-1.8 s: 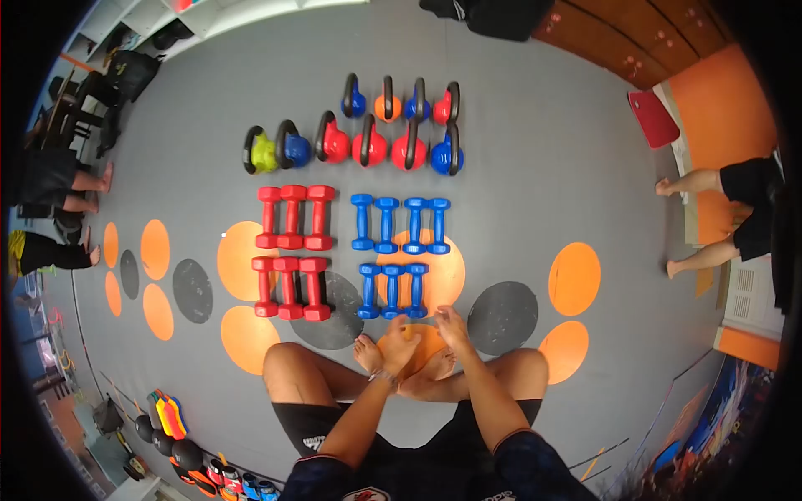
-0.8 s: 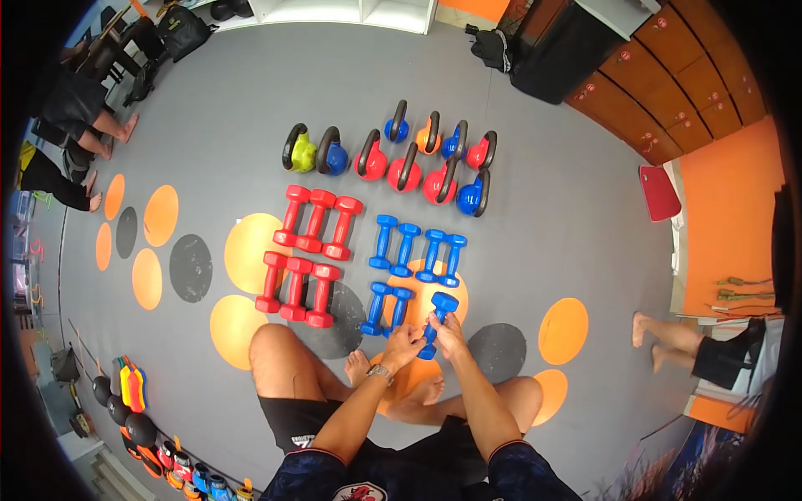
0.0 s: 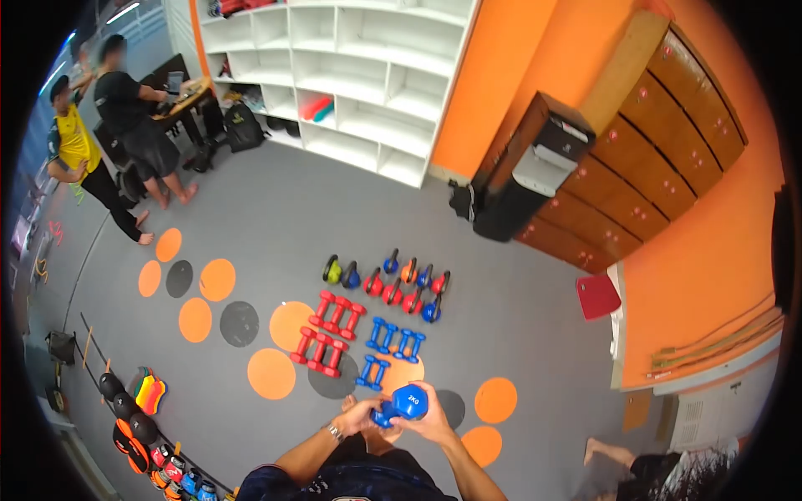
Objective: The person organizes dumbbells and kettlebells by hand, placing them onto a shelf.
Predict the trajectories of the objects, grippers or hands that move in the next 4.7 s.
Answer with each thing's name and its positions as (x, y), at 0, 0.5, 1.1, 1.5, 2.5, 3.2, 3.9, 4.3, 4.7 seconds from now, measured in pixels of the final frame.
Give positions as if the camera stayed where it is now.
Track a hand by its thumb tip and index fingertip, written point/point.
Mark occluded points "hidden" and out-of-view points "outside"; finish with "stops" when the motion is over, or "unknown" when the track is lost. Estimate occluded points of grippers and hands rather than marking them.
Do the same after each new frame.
blue 2 kg dumbbell: (401, 406) (319, 431) (183, 419) (141, 350) (128, 149) (214, 89) (279, 28) (306, 8) (337, 0)
left hand: (380, 407)/(393, 399) (299, 437)/(314, 419) (154, 412)/(169, 394) (119, 342)/(134, 322) (88, 147)/(112, 112) (193, 63)/(208, 53) (260, 14)/(274, 1) outside outside
right hand: (390, 420)/(411, 383) (305, 453)/(313, 411) (180, 435)/(177, 407) (128, 361)/(132, 332) (135, 177)/(148, 163) (215, 116)/(224, 107) (277, 47)/(299, 34) (310, 19)/(319, 15) (340, 7)/(355, 6)

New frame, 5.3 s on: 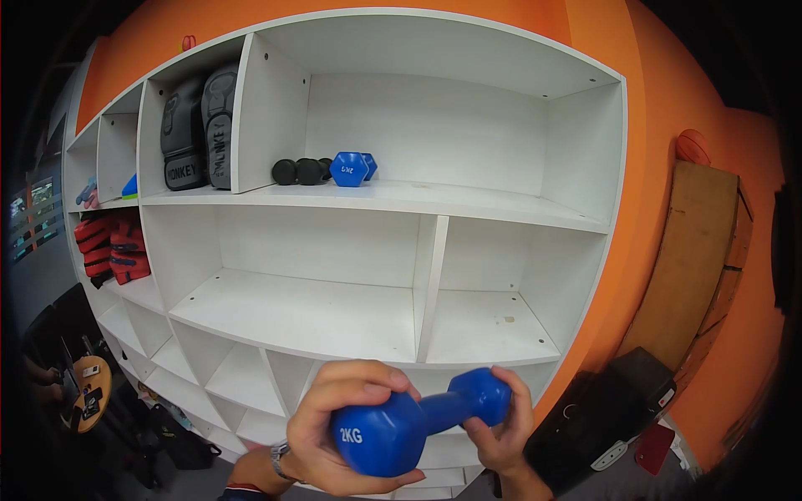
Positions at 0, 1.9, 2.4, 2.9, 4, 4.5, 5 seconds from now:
blue 2 kg dumbbell: (429, 417) hidden hidden hidden (389, 174) (394, 170) (393, 169)
left hand: (424, 478)/(390, 391) (391, 195)/(378, 160) (382, 198)/(369, 162) (386, 195)/(374, 154) (397, 190)/(390, 153) (383, 181)/(386, 163) (382, 177)/(387, 162)
right hand: (459, 418)/(495, 370) (416, 185)/(405, 168) (418, 183)/(410, 155) (416, 183)/(412, 157) (396, 184)/(394, 159) (400, 180)/(402, 164) (395, 178)/(402, 168)

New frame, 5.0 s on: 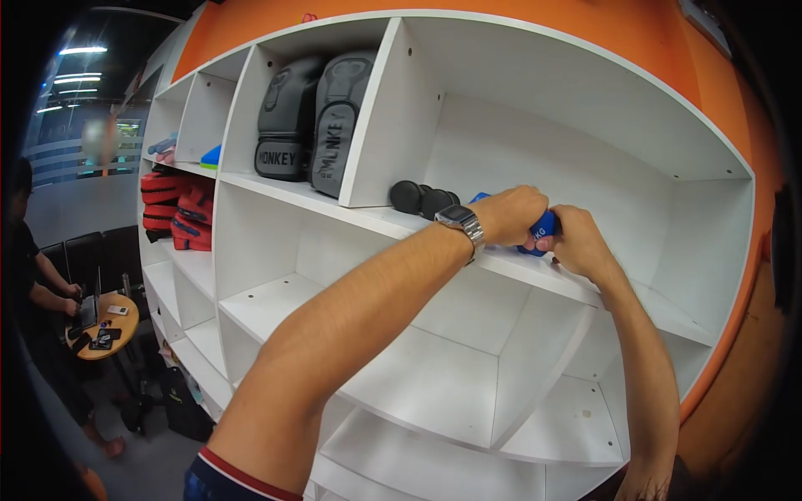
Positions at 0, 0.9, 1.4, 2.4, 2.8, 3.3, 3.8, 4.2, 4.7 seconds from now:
left hand: (525, 237)/(534, 220) (481, 268)/(486, 241) (177, 474)/(171, 459) unknown
right hand: (538, 242)/(547, 231) (544, 218)/(556, 193) outside/(174, 491) unknown

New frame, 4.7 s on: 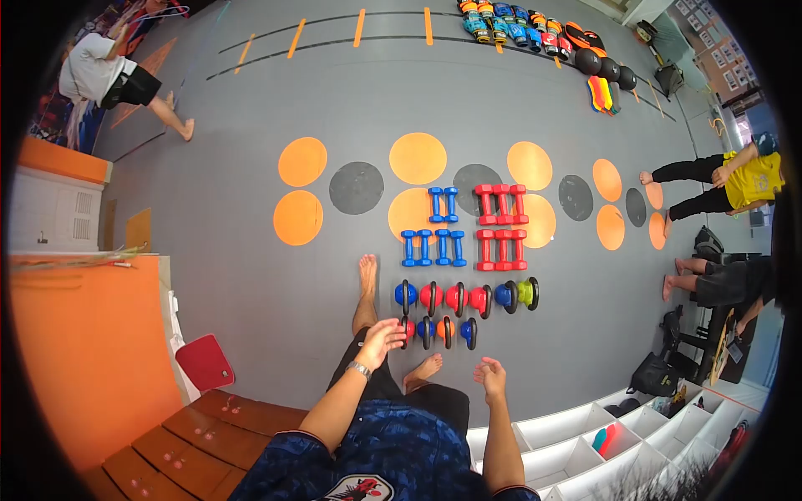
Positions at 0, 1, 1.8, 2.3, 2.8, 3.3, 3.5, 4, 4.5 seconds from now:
blue 2 kg dumbbell: (409, 248) (409, 249) (407, 264) (431, 329) (511, 406) (579, 489) (599, 499) outside hidden
blue 2 kg dumbbell: (425, 248) (423, 246) (425, 272) (467, 360) (511, 476) outside outside outside hidden
left hand: (393, 325)/(397, 321) (413, 248)/(406, 244) (413, 265)/(413, 263) (436, 335)/(439, 330) (516, 412)/(517, 407) (579, 494)/(582, 490) outside/(600, 500) outside unknown
right hand: (483, 366)/(483, 359) (421, 247)/(429, 242) (419, 264)/(423, 265) (461, 348)/(462, 352) (520, 470)/(518, 468) outside outside outside unknown

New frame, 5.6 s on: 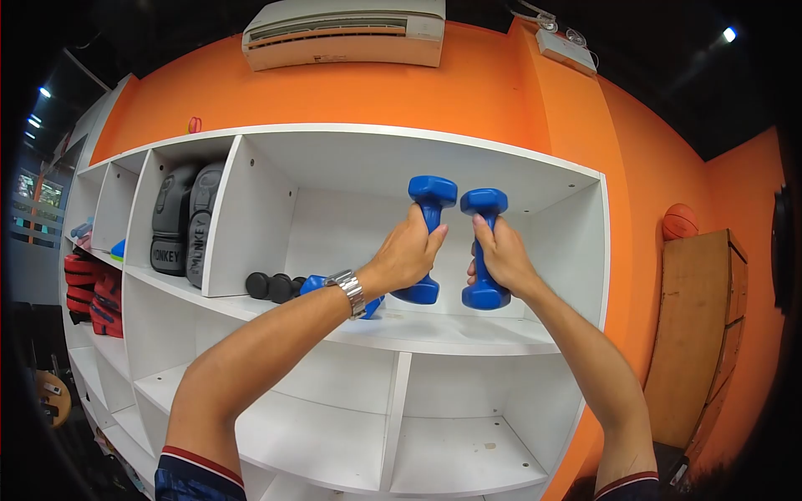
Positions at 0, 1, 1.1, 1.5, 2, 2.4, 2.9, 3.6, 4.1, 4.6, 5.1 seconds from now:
blue 2 kg dumbbell: (425, 240) (405, 302) (406, 303) (404, 304) (403, 306) (405, 306) (398, 303) hidden hidden hidden hidden
blue 2 kg dumbbell: (484, 248) (438, 303) (439, 305) (440, 306) (444, 309) (445, 309) (434, 309) hidden hidden hidden hidden
left hand: (444, 231)/(425, 220) (412, 283)/(410, 290) (411, 285)/(409, 290) (410, 286)/(405, 290) (415, 286)/(407, 287) (412, 286)/(405, 288) (404, 279)/(406, 271) outside unknown
right hand: (476, 219)/(476, 235) (418, 291)/(427, 293) (422, 291)/(427, 295) (430, 290)/(430, 294) (431, 292)/(431, 295) (432, 293)/(432, 294) (445, 270)/(452, 261) outside unknown

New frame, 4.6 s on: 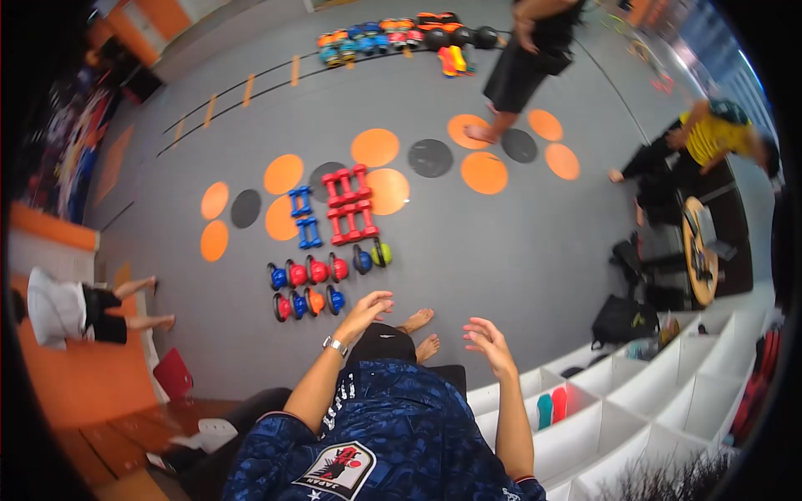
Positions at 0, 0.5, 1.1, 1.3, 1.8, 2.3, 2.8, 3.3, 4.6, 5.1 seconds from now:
blue 2 kg dumbbell: (303, 234) (303, 234) (303, 234) (303, 234) (303, 234) (303, 234) (303, 234) (304, 235) (233, 254) (294, 352)
blue 2 kg dumbbell: (315, 232) (315, 232) (315, 232) (315, 232) (315, 232) (315, 232) (315, 232) (315, 231) (260, 295) (309, 403)
left hand: (389, 302)/(392, 295) (292, 347)/(299, 339) (214, 340)/(223, 336) (219, 320)/(229, 316) (227, 282)/(235, 283) (237, 255)/(242, 257) (283, 237)/(285, 236) (306, 235)/(306, 234) (233, 261)/(239, 256) (286, 365)/(301, 358)
right hand: (472, 334)/(472, 320) (379, 329)/(381, 318) (267, 323)/(277, 312) (266, 302)/(276, 295) (274, 270)/(283, 267) (278, 259)/(286, 260) (303, 238)/(309, 234) (311, 234)/(318, 228) (257, 286)/(265, 288) (304, 397)/(315, 398)

